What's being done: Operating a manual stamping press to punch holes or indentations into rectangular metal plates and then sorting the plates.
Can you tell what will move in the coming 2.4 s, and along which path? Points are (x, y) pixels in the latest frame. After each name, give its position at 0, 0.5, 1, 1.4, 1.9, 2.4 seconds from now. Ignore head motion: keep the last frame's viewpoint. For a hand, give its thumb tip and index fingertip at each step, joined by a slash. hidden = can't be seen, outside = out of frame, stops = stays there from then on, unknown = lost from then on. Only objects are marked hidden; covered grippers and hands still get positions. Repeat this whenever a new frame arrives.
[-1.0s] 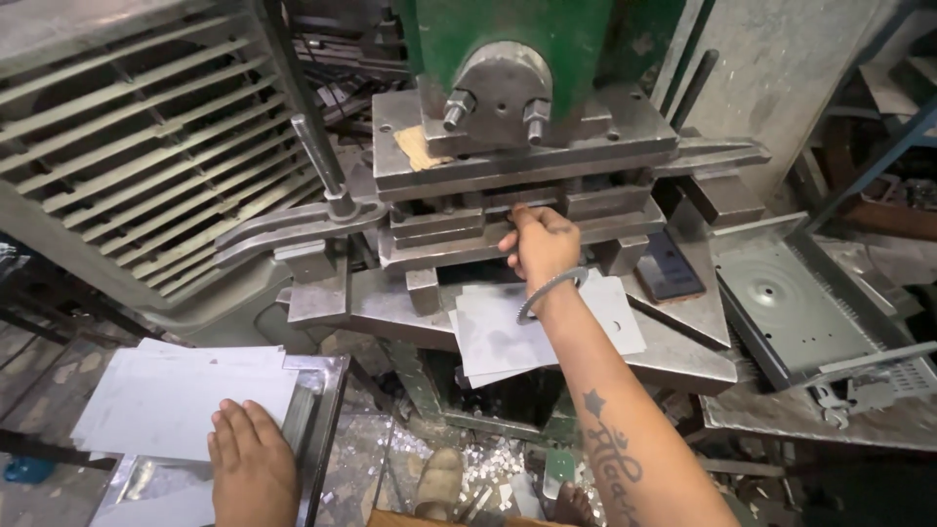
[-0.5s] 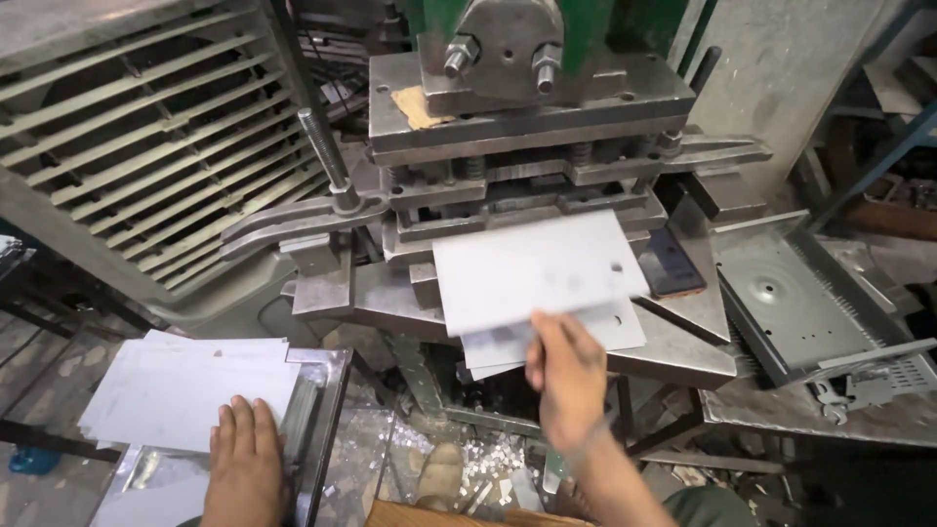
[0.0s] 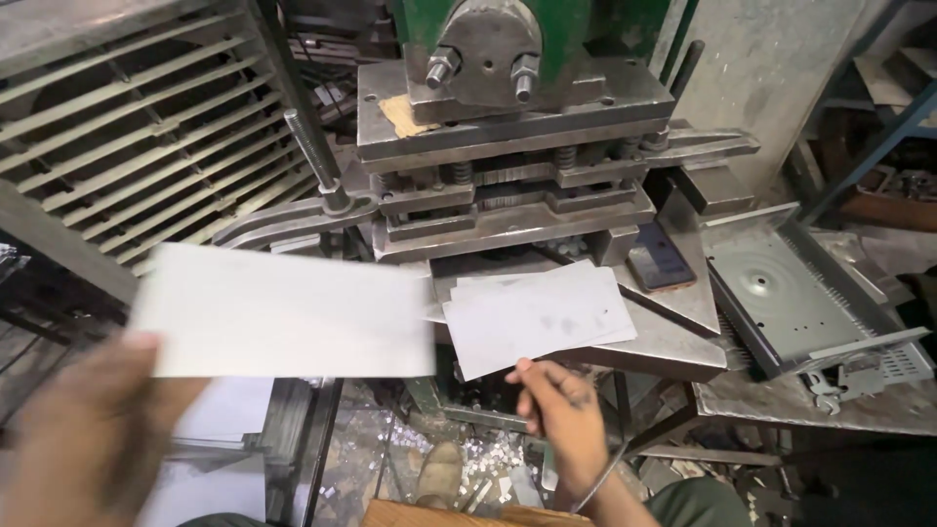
rectangular metal plate: (286, 313) (506, 214) (508, 191) (514, 203) (516, 201) (539, 320)
rectangular metal plate: (212, 398) (212, 398) (212, 398) (212, 398) (212, 398) (194, 348)
left hand: (140, 334)/(178, 315) (403, 246)/(435, 241) (276, 385)/(296, 381) (281, 399)/(222, 378) (273, 419)/(240, 387) (51, 362)/(94, 352)
right hand: (523, 367)/(512, 384) (508, 231)/(501, 239) (516, 197)/(513, 203) (519, 201)/(509, 214) (516, 205)/(518, 211) (549, 358)/(542, 377)

